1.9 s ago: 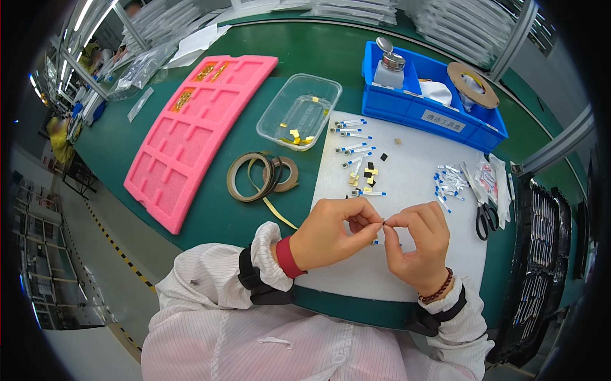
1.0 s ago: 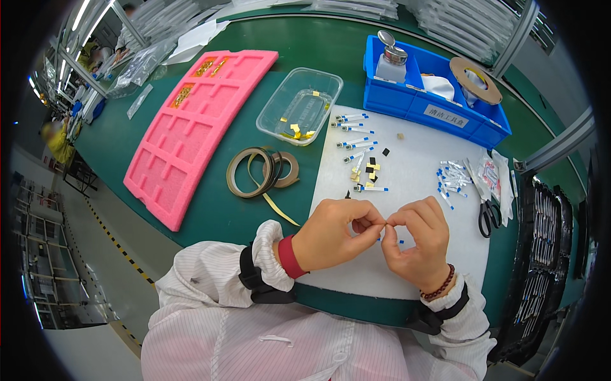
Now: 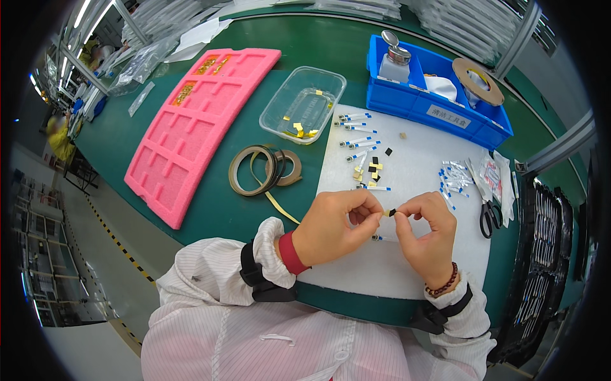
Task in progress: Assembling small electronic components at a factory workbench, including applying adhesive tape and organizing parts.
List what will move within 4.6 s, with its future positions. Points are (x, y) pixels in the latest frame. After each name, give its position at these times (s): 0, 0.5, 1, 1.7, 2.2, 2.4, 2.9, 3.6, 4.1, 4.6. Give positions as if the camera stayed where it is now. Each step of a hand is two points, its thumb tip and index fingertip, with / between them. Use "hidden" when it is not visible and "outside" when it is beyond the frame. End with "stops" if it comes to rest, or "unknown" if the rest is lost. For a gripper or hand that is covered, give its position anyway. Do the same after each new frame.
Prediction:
small black adhesive square: (392, 212) (402, 207) (398, 222) (394, 220) (384, 237) stops
white flex cable with blue tip and module: (386, 238) (386, 238) (386, 238) (386, 238) (386, 238) (386, 238) (370, 232) stops
left hand: (377, 221)/(378, 218) (296, 126)/(294, 122) (392, 227)/(390, 238) (383, 227)/(383, 223) (369, 228)/(370, 224) (368, 231)/(369, 226) (355, 249)/(366, 243) (358, 249)/(370, 243) (358, 252)/(370, 246) (358, 254)/(373, 245)
right hand: (399, 220)/(401, 218) (412, 208)/(412, 207) (399, 219)/(399, 215) (398, 221)/(404, 215) (393, 237)/(398, 232) stops

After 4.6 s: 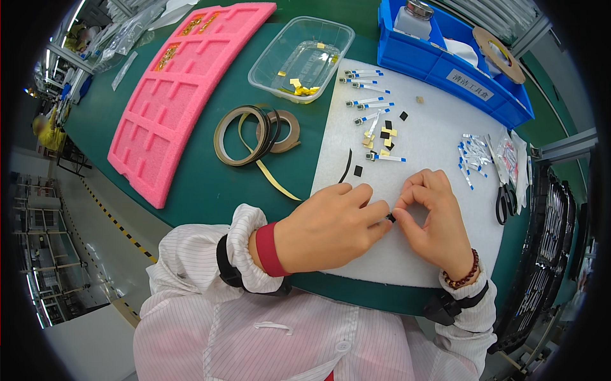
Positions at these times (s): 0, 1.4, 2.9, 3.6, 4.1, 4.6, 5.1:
small black adhesive square: (391, 218) (392, 216) (403, 192) (403, 189) stops
white flex cable with blue tip and module: (390, 216) (406, 225) (425, 183) (424, 176) (424, 175) stops
left hand: (364, 234)/(381, 224) (383, 222)/(385, 209) (393, 202)/(395, 190) (394, 194)/(395, 183) (396, 198)/(397, 184) stops
right hand: (401, 216)/(406, 212) (408, 201)/(420, 193) (409, 200)/(417, 203) (406, 198)/(411, 198) (408, 195)/(411, 193) stops

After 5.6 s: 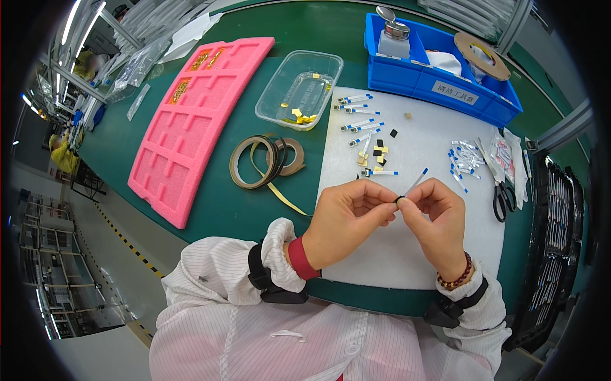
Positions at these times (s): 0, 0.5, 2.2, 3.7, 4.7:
white flex cable with blue tip and module: (413, 184) (413, 185) (411, 182) (538, 312) (534, 314)
left hand: (393, 210)/(393, 198) (392, 212)/(393, 200) (387, 200)/(386, 192) (365, 191)/(372, 196) (364, 193)/(371, 198)
right hand: (400, 202)/(406, 204) (399, 205)/(405, 206) (415, 190)/(413, 187) (538, 317)/(537, 319) (535, 317)/(537, 314)

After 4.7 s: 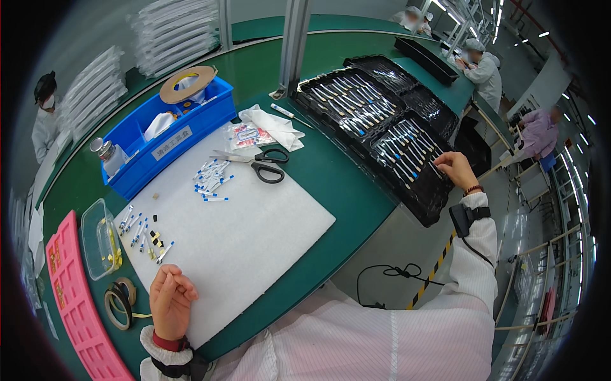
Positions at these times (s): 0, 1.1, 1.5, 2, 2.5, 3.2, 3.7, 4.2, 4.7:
white flex cable with blue tip and module: (165, 252) (165, 252) (165, 252) (165, 252) (166, 251) (158, 261) (156, 263) (154, 267) (147, 276)
black tape strip with yellow backing: (140, 315) (140, 315) (140, 315) (138, 315) (142, 317) (138, 320) (135, 320) (127, 321) (127, 320)
left hand: (166, 273)/(175, 271) (211, 267)/(219, 276) (195, 287)/(191, 288) (183, 287)/(174, 284) (192, 276)/(186, 274) (187, 284)/(183, 281) (183, 283)/(182, 279) (160, 269)/(159, 268) (171, 279)/(169, 274)
right hand: (439, 168)/(437, 165) (225, 252)/(224, 249) (221, 255)/(219, 253) (220, 256)/(215, 253) (184, 237)/(178, 231) (180, 247)/(177, 240) (181, 248)/(178, 241) (190, 246)/(186, 241) (178, 251)/(172, 248)

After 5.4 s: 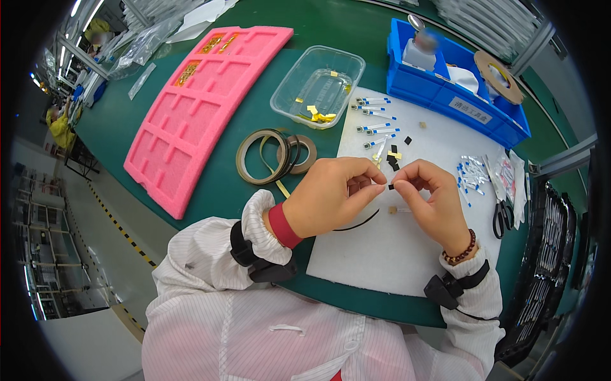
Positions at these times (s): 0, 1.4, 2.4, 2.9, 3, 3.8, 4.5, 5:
left hand: (377, 190)/(375, 185) (381, 200)/(381, 194) (381, 200)/(381, 194) stops
right hand: (398, 185)/(398, 183) (399, 198)/(401, 195) stops

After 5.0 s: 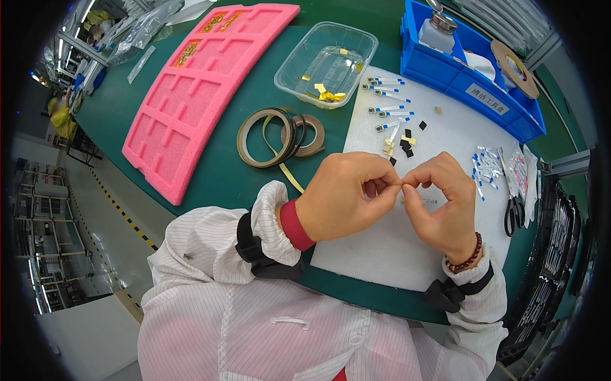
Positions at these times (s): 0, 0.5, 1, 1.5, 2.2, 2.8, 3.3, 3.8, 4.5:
small black adhesive square: (402, 183) (402, 182) (402, 181) (422, 157) (418, 169) (410, 180) (411, 177) (430, 180) (421, 186)
left hand: (391, 192)/(391, 187) (392, 193)/(392, 187) (392, 190)/(392, 186) (381, 159)/(381, 156) (396, 154)/(396, 170) (403, 187)/(405, 196) (398, 192)/(399, 186) (391, 193)/(397, 182) (395, 197)/(396, 191)
right hand: (411, 189)/(412, 185) (411, 188)/(412, 185) (411, 186)/(411, 184) (431, 161)/(433, 160) (428, 166)/(429, 161) (421, 177)/(421, 171) (416, 178)/(422, 174) (436, 176)/(443, 177) (430, 184)/(435, 183)

